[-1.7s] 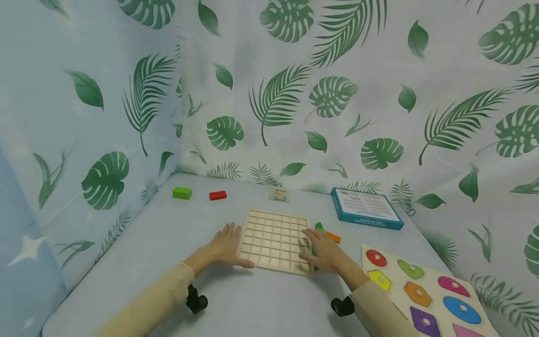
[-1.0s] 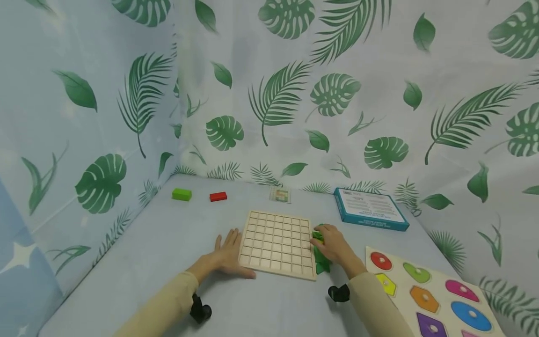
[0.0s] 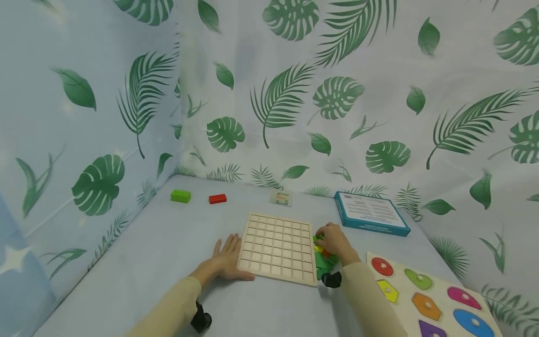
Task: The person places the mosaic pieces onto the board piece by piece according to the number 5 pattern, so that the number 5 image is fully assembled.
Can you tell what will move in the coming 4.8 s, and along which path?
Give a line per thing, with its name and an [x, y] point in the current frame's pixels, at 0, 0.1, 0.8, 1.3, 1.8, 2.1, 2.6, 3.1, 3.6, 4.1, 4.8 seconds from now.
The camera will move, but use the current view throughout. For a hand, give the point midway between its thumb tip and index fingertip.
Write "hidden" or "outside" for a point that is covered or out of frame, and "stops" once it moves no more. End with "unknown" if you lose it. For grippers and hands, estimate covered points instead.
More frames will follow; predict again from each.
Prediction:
light green square tile: [318, 238] [318, 238] [312, 232] [302, 231] [297, 230] stops
right hand: [324, 240] [324, 240] [321, 232] [310, 231] [306, 231] [305, 230] [307, 229] [327, 228] [333, 231] stops

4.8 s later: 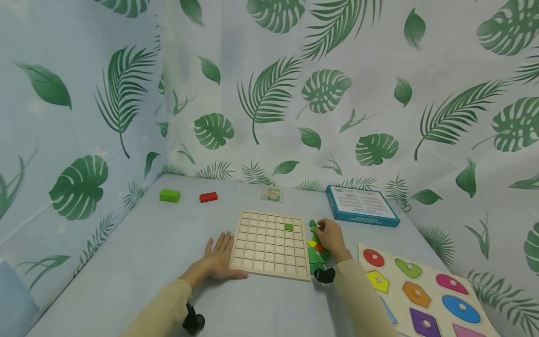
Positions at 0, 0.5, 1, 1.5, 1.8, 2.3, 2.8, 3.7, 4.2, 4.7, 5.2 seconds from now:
light green square tile: [314, 228] [309, 223] [291, 223] [281, 224] stops
light green square tile: hidden hidden hidden [316, 238] [316, 238] [316, 238] [316, 238] [316, 238] [316, 238] [316, 236] [307, 229]
right hand: [325, 227] [319, 221] [301, 220] [291, 221] [290, 222] [291, 223] [309, 222] [325, 233] [322, 233] [325, 233] [317, 225]

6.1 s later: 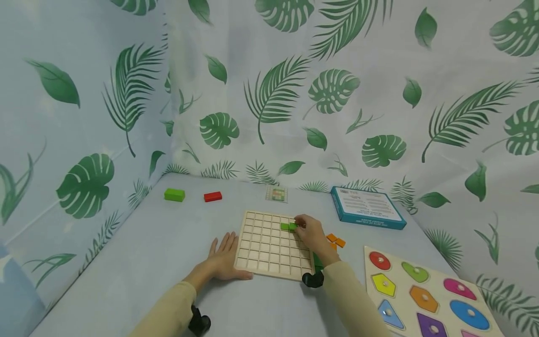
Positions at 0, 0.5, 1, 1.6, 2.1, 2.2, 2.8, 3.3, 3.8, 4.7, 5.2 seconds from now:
light green square tile: [292, 227] [281, 226] [275, 224] stops
dark green quarter-circle tile: [317, 224] [317, 224] [317, 224] [317, 224] [317, 224] [317, 224] [317, 225] [317, 225] [316, 230] [301, 223] [286, 222]
right hand: [303, 223] [291, 221] [285, 221] [285, 221] [294, 220] [298, 219] [317, 220] [329, 222] [327, 226] [312, 218] [296, 218]

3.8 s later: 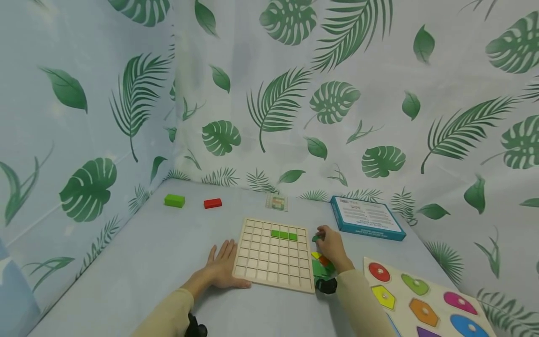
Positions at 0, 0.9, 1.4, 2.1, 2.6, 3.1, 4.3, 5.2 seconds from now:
dark green quarter-circle tile: [316, 238] [301, 231] [285, 229] [270, 229] [266, 231] stops
right hand: [327, 234] [311, 226] [295, 225] [280, 225] [276, 226] [278, 226] [320, 234] [350, 245]

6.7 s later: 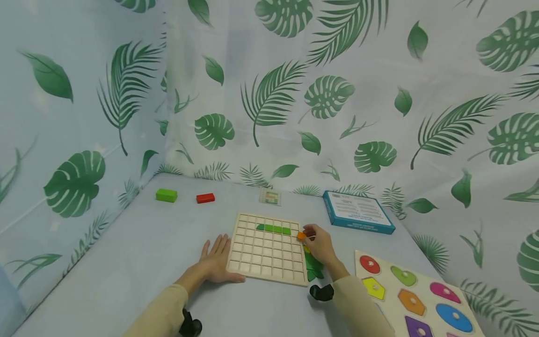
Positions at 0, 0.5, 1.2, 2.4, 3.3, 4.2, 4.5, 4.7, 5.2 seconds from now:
orange square tile: [302, 236] [280, 233] [265, 231] [259, 234] stops
orange square tile: [323, 241] [323, 241] [323, 241] [323, 241] hidden [324, 240] [322, 239] [317, 236] [294, 235]
right hand: [311, 232] [289, 229] [276, 227] [282, 225] [323, 229] [334, 238] [332, 235] [327, 232] [305, 230]

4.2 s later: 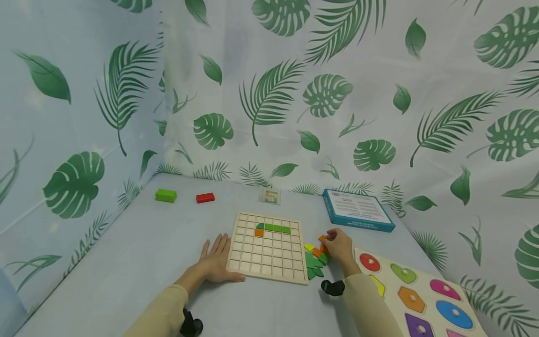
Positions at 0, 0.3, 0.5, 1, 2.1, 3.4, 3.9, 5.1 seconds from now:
orange square tile: [323, 239] [322, 238] [317, 235] [294, 233] [263, 237] [258, 240] stops
right hand: [333, 236] [332, 234] [327, 231] [305, 229] [273, 233] [276, 231] [294, 230] [334, 239]

